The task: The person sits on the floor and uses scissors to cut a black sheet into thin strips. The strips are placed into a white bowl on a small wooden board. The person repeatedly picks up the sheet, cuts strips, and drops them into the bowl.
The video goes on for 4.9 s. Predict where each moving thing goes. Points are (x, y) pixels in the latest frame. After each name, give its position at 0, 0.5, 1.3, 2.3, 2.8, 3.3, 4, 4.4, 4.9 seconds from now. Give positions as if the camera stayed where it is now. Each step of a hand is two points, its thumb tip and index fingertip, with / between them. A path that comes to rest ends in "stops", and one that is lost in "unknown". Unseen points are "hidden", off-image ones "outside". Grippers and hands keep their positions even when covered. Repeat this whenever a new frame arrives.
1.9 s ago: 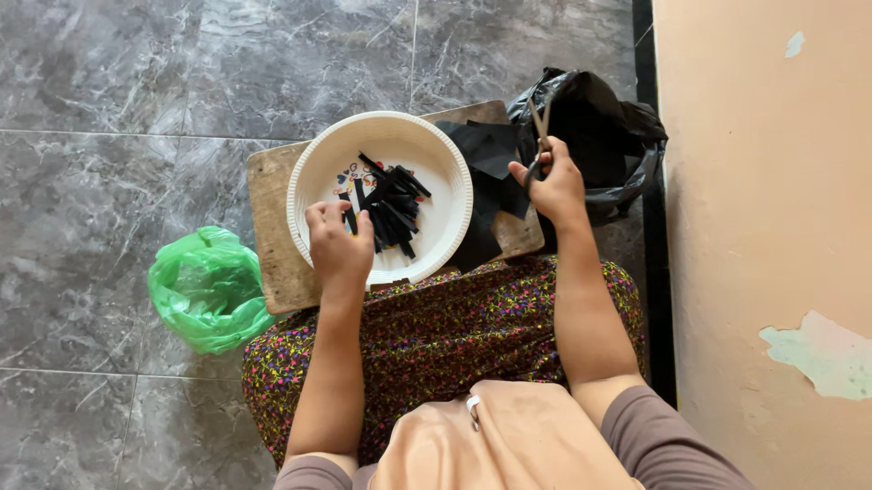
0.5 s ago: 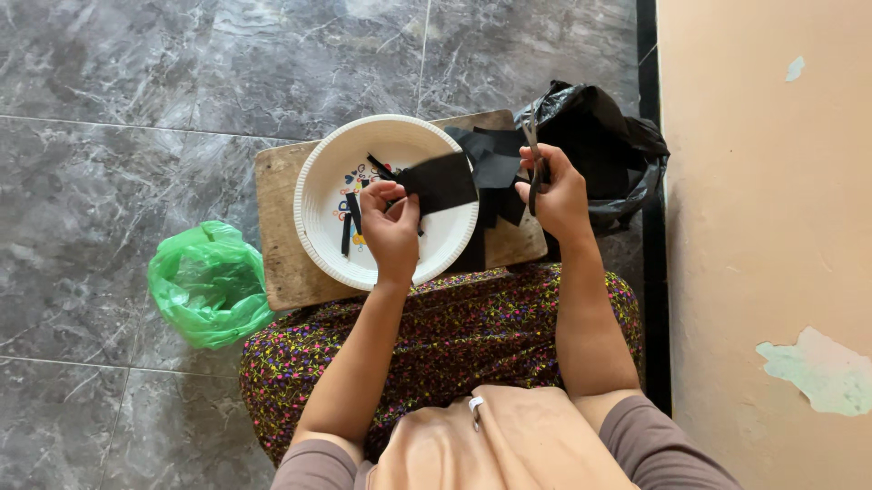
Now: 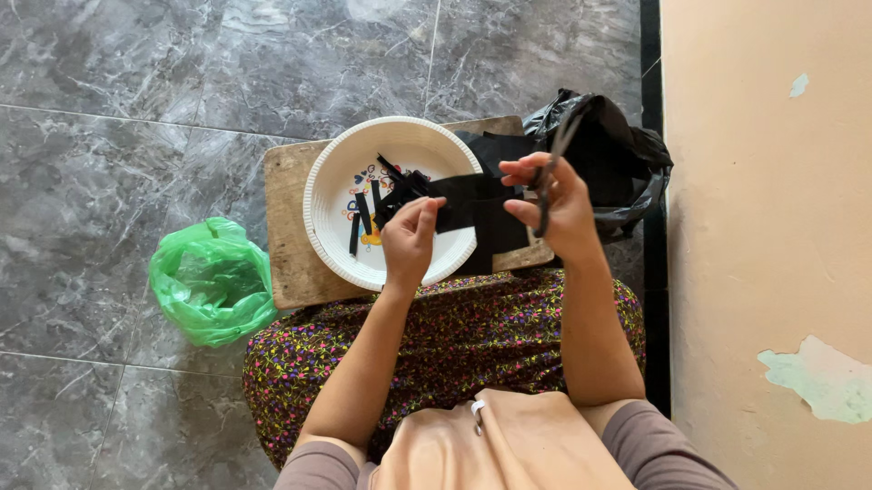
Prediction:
black-handled scissors: (550, 170) (499, 160) (476, 173) (468, 189) (432, 229) stops
black sheet piece: (461, 200) (436, 198) (425, 199) (359, 194) (379, 182) (382, 187) (376, 189) (379, 191) (399, 199)
left hand: (435, 207)/(438, 200) (417, 212)/(395, 184) (409, 206)/(411, 196) (342, 198)/(339, 191) (364, 191)/(365, 182) (371, 197)/(371, 187) (365, 197)/(366, 187) (370, 198)/(369, 187) (391, 208)/(391, 195)
right hand: (509, 206)/(522, 164) (464, 181)/(478, 153) (449, 195)/(457, 167) (461, 215)/(457, 177) (425, 255)/(423, 214) (425, 262)/(424, 230) (426, 258)/(427, 217) (419, 266)/(421, 228) (423, 261)/(424, 224)

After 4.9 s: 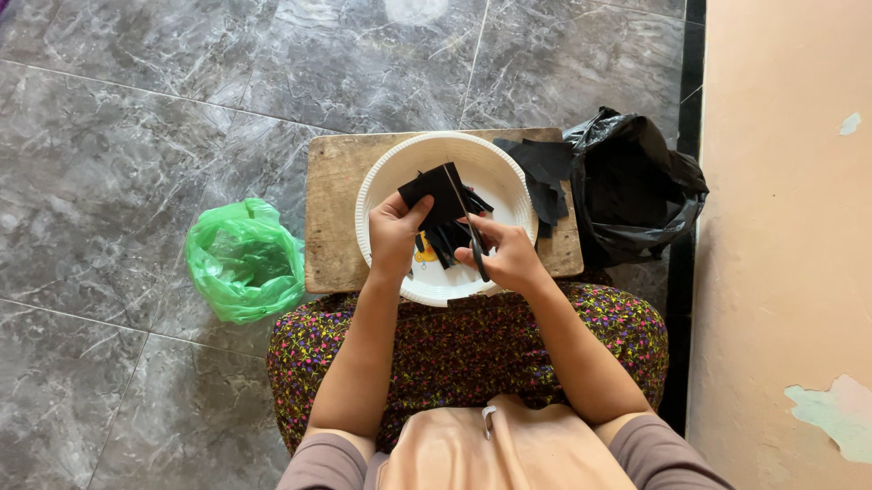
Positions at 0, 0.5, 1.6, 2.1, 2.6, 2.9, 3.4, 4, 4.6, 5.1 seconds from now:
right hand: (456, 254)/(459, 219) (456, 257)/(458, 218) (455, 252)/(458, 227) (449, 268)/(453, 227) (453, 259)/(457, 226) (453, 257)/(455, 229) (446, 268)/(454, 229) stops

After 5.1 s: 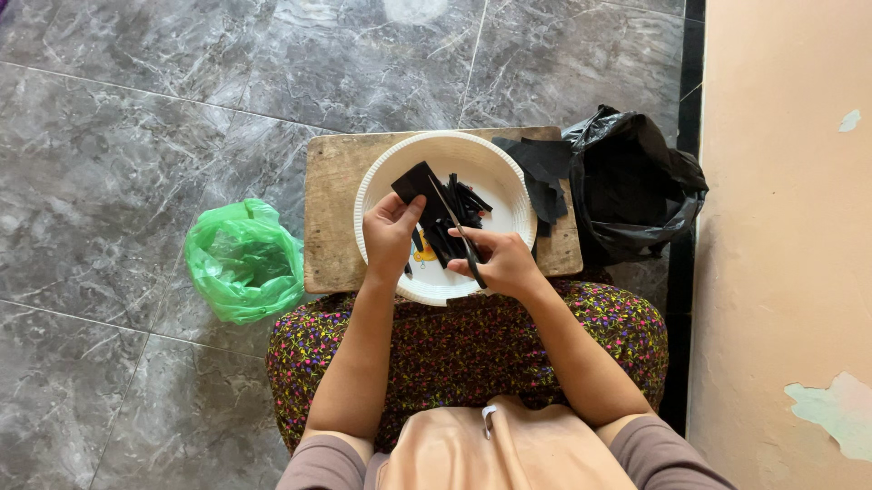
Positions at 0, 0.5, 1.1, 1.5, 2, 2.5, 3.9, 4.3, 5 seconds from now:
left hand: (421, 199)/(423, 193) (431, 205)/(434, 197) (422, 198)/(424, 196) (422, 200)/(425, 192) (437, 211)/(442, 203) (421, 200)/(422, 195) (412, 200)/(411, 187) (419, 201)/(417, 189) (427, 207)/(430, 201)

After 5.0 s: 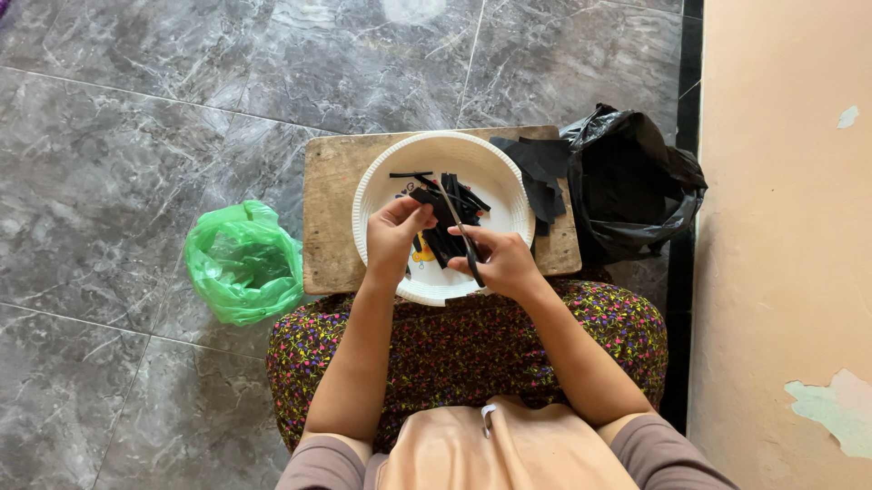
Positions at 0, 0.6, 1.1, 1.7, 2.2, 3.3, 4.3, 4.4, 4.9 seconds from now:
black-handled scissors: (462, 233) (454, 239) (458, 239) (489, 214) (451, 201) (567, 172) (575, 168) (594, 167) (542, 185)
black sheet piece: hidden hidden hidden hidden hidden (539, 182) (541, 196) (552, 186) (478, 223)
pile of black strips: (450, 220) (450, 220) (450, 220) (450, 220) (442, 222) (454, 214) (421, 220) stops
left hand: (426, 206)/(429, 201) (419, 201)/(416, 188) (435, 212)/(434, 199) (419, 216)/(408, 194) (437, 227)/(445, 204) (403, 202)/(397, 189) (437, 209)/(435, 197) (448, 212)/(444, 197) (475, 226)/(484, 223)
right hand: (448, 266)/(454, 229) (443, 273)/(451, 234) (445, 270)/(454, 230) (469, 241)/(485, 200) (444, 225)/(450, 196) (551, 192)/(569, 165) (562, 178)/(573, 160) (571, 175)/(588, 156) (504, 211)/(519, 183)

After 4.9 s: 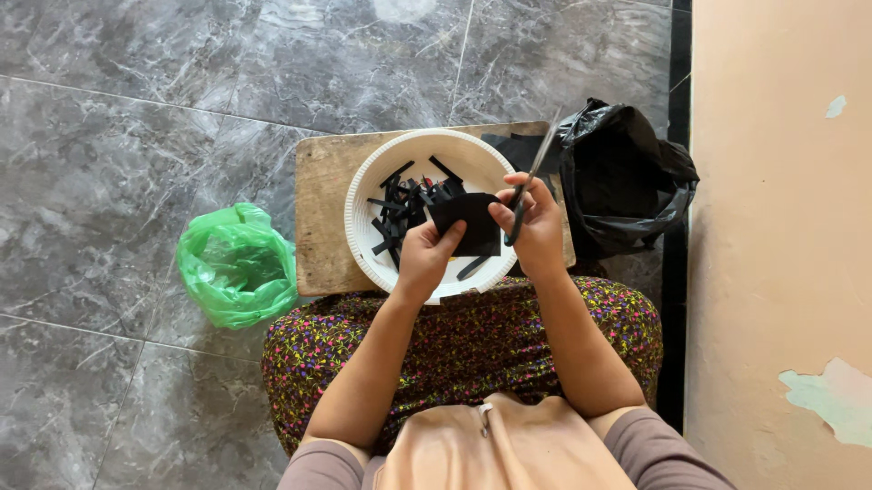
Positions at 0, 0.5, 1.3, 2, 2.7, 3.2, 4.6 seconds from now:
black-handled scissors: (529, 184) (526, 197) (521, 197) (456, 234) stops
black sheet piece: (466, 223) (466, 228) (450, 205) (406, 191) (400, 190) (413, 200) (416, 203)
left hand: (463, 226)/(472, 222) (463, 230)/(463, 229) (445, 218)/(453, 211) (402, 204)/(406, 200) (400, 203)/(409, 201) (411, 208)/(418, 207) (417, 212)/(421, 208)
right hand: (492, 210)/(505, 182) (490, 214)/(504, 190) (486, 214)/(495, 194) (440, 263)/(447, 217) (440, 262)/(445, 229) stops

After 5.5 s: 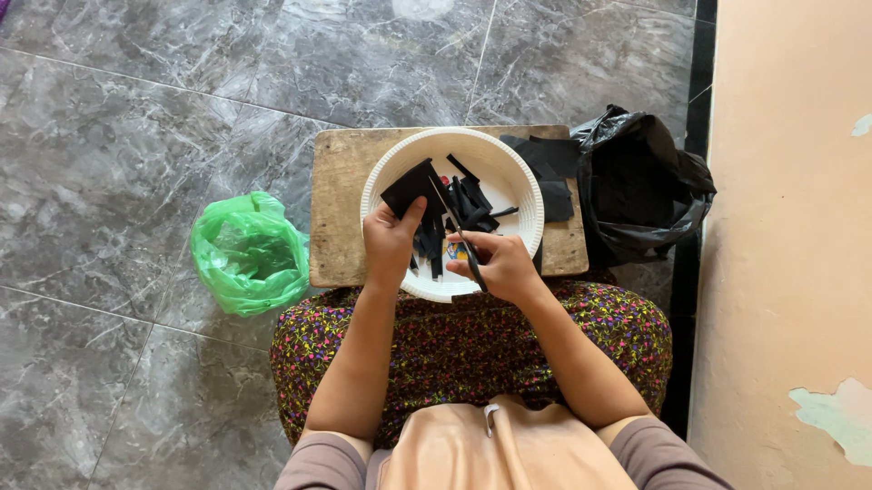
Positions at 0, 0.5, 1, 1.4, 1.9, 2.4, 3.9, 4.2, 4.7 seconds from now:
black sheet piece: (413, 191) (434, 199) (415, 184) (417, 187) (435, 201) (410, 187) (414, 189) (414, 190) (423, 193)

